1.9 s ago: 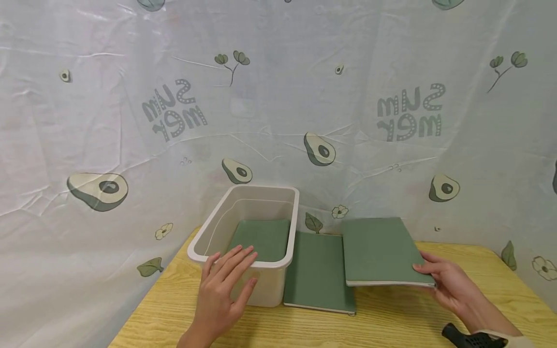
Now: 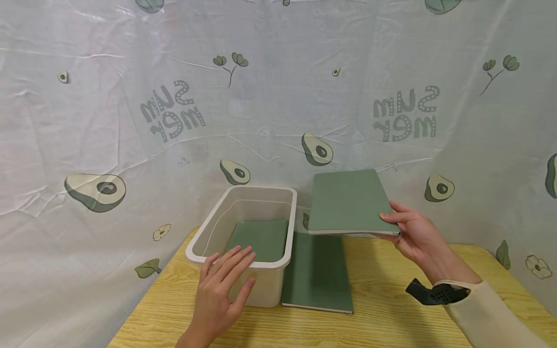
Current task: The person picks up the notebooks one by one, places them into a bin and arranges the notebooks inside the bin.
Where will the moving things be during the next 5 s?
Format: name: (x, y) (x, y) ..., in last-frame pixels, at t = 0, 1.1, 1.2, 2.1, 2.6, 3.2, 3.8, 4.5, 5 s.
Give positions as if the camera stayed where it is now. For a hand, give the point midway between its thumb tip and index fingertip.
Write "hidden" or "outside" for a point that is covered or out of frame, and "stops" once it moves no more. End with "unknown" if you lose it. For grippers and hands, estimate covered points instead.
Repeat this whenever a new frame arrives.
green notebook: (350, 202) (330, 195) (328, 195) (308, 198) (293, 200) (274, 206) (264, 212) (258, 215) (256, 223)
right hand: (377, 205) (353, 198) (350, 199) (328, 201) (314, 203) (288, 207) (277, 211) (271, 211) (266, 218)

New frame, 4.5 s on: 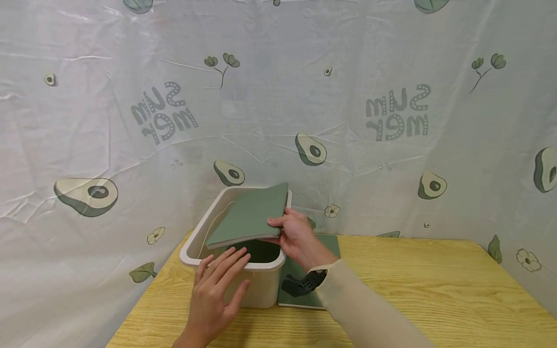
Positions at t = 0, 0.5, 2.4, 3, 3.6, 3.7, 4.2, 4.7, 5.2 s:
green notebook: (250, 216) (248, 224) (252, 238) stops
green notebook: (295, 274) (295, 274) (295, 274) (295, 274) (295, 274) (295, 274) (295, 274) (295, 274) (312, 269)
right hand: (264, 212) (259, 219) (247, 218) (281, 224) (321, 231) (326, 233) (328, 241) (322, 261) (318, 276)

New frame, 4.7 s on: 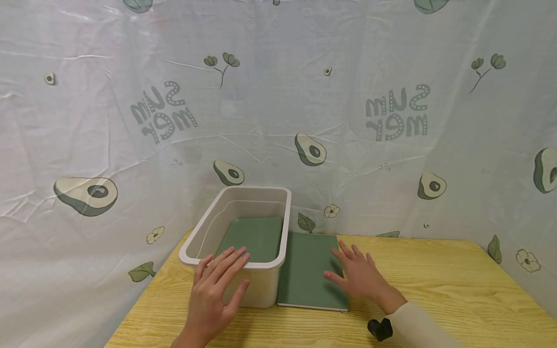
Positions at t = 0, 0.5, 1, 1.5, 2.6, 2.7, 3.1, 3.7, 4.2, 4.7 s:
green notebook: (312, 271) (310, 269) (311, 268) (312, 267) (312, 265) (311, 265) (312, 264) (314, 259) (326, 247) (328, 230)
right hand: (321, 261) (317, 276) (314, 271) (330, 250) (334, 259) (330, 261) (328, 263) (334, 259) (346, 247) (352, 229)

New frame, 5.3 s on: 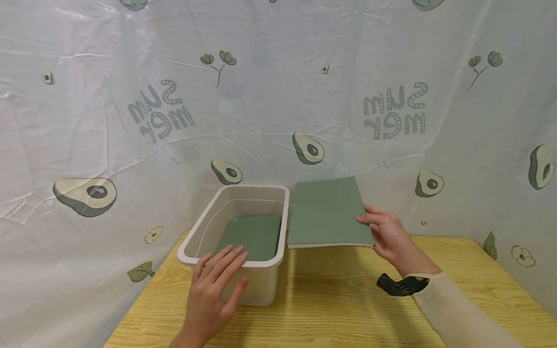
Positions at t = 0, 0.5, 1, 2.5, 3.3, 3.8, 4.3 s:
green notebook: (328, 213) (322, 203) (316, 204) (270, 215) (253, 221) (251, 223) (250, 233)
right hand: (354, 209) (349, 201) (338, 202) (288, 210) (264, 212) (260, 214) (261, 222)

